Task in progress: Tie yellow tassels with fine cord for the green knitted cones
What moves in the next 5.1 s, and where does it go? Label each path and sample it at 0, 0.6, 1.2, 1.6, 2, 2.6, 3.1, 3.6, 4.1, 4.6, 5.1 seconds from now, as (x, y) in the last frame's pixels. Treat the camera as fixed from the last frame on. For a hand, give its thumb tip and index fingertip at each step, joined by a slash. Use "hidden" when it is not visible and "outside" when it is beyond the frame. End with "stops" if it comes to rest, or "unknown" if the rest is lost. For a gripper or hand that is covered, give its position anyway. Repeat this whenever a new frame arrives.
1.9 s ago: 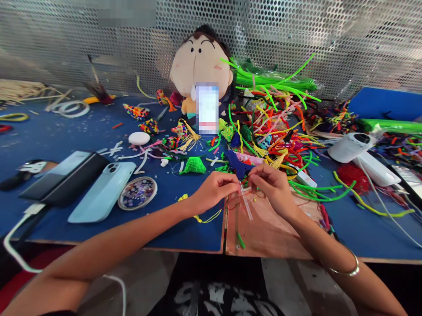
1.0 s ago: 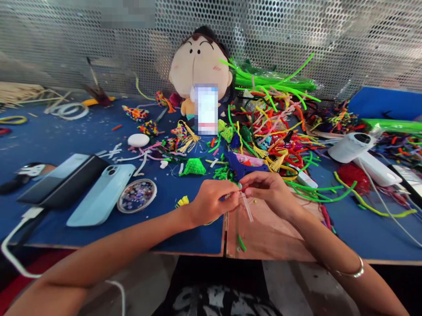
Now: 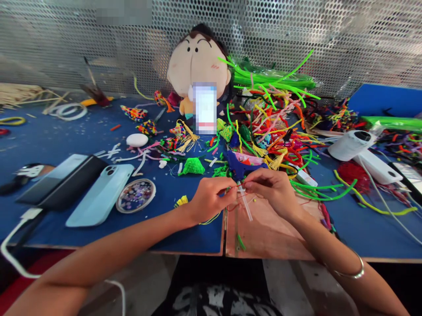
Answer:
left hand: (235, 187)/(233, 196) (241, 194)/(241, 187) (241, 186)/(234, 193) (240, 185)/(237, 190) (242, 190)/(235, 196) (239, 192)/(235, 197) (239, 192)/(235, 197) (240, 193)/(235, 198) stops
right hand: (244, 185)/(244, 185) (244, 187)/(246, 185) (243, 188)/(243, 180) (240, 187)/(240, 180) (241, 185)/(241, 189) (242, 192)/(241, 188) (240, 192)/(245, 194) (239, 195)/(243, 189) (239, 195)/(239, 189) (240, 192)/(240, 190) (240, 189)/(241, 190)

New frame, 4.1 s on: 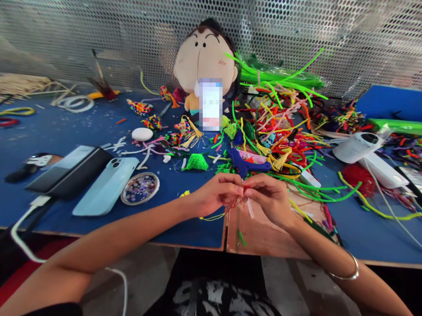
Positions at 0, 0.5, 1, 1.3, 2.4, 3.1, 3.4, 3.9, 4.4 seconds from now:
thin red cord: (241, 195) (240, 195) (242, 196) (242, 196) (241, 196) (241, 197) (241, 199) (238, 208) (238, 195)
left hand: (244, 191)/(240, 192) (245, 192)/(241, 193) (246, 191)/(238, 193) (246, 192)/(240, 195) (245, 192)/(240, 194) (245, 188)/(248, 186) (241, 188)/(242, 189) (241, 191)/(239, 191) (237, 175)/(238, 178)
right hand: (243, 191)/(243, 186) (244, 189)/(244, 187) (244, 186)/(245, 187) (245, 184)/(246, 189) (244, 183)/(245, 188) (246, 187)/(247, 194) (247, 189)/(246, 195) (241, 194)/(247, 196) (243, 179)/(242, 181)

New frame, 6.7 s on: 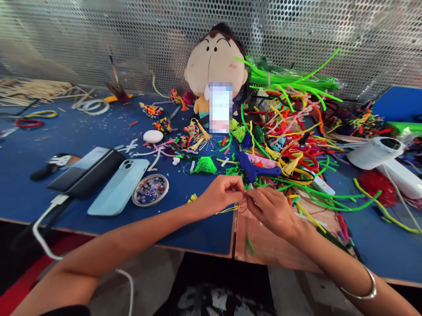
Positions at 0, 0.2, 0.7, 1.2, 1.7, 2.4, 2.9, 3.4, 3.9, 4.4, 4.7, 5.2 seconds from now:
left hand: (245, 196)/(242, 197) (246, 197)/(242, 199) (241, 189)/(250, 186) (246, 191)/(252, 186) (248, 193)/(250, 192) (243, 201)/(249, 196) (244, 193)/(245, 197) (249, 193)/(246, 197) (250, 194)/(248, 195) (250, 193)/(250, 186) stops
right hand: (248, 198)/(248, 202) (248, 198)/(247, 203) (257, 192)/(252, 198) (261, 192)/(260, 195) (256, 193)/(256, 197) (250, 196)/(251, 198) (251, 197)/(247, 195) (252, 199)/(246, 196) (252, 197)/(250, 200) (257, 190)/(254, 193) (257, 192)/(254, 195) (253, 195)/(251, 198)

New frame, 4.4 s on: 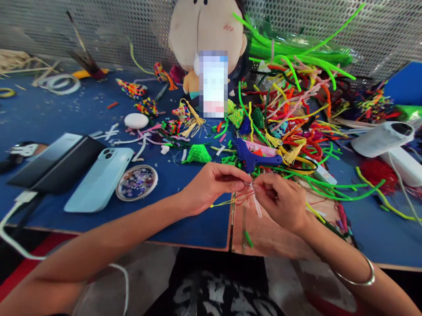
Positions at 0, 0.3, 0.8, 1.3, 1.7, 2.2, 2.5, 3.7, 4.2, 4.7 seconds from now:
left hand: (249, 187)/(249, 178) (249, 189)/(248, 179) (250, 193)/(246, 181) (250, 193)/(247, 182) (249, 192)/(248, 184) (249, 192)/(248, 182) (248, 193)/(248, 181) (251, 196)/(246, 176) (251, 196)/(244, 176) (240, 180)/(245, 183)
right hand: (257, 183)/(255, 187) (258, 185)/(254, 189) (253, 189)/(251, 192) (253, 189)/(250, 193) (252, 188)/(250, 193) (251, 189)/(249, 193) (251, 189)/(248, 191) (251, 190)/(247, 193) (249, 189)/(245, 184) (252, 183)/(255, 180)

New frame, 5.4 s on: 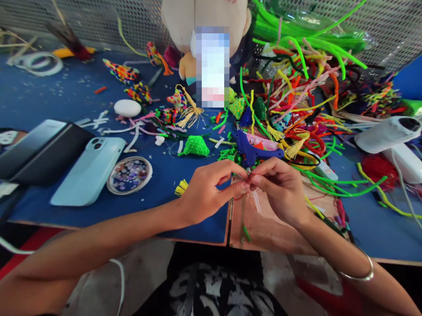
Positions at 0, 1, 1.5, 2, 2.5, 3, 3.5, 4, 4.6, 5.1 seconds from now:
left hand: (250, 184)/(246, 182) (244, 178)/(243, 178) (243, 181)/(245, 179) (241, 179)/(239, 185) (243, 181)/(244, 179) (242, 181)/(244, 180) (243, 179)/(242, 181) (240, 178)/(240, 184) (240, 178)/(239, 182) (244, 176)/(245, 175)
right hand: (251, 177)/(255, 177) (249, 178)/(250, 178) (249, 177)/(249, 179) (245, 180)/(244, 182) (248, 180)/(248, 184) (249, 181)/(250, 185) (247, 178)/(247, 183) (244, 182)/(245, 185) (244, 180)/(245, 184) (247, 178)/(248, 181)

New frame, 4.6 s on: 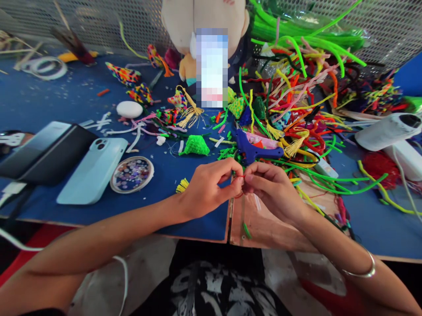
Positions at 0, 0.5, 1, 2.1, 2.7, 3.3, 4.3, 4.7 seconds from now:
thin red cord: (241, 180) (243, 183) (244, 187) (243, 185) (244, 188) stops
left hand: (239, 175)/(238, 180) (243, 174)/(244, 173) (245, 178)/(246, 174) (243, 174)/(244, 175) (243, 178)/(243, 181) (242, 182)/(242, 187) (244, 183)/(246, 183) (244, 181)/(244, 183)
right hand: (243, 177)/(244, 181) (246, 175)/(247, 178) (247, 176)/(251, 181) (242, 187)/(241, 166) (246, 181)/(246, 182) (250, 189)/(246, 194) (252, 183)/(249, 190) (252, 183)/(248, 188)

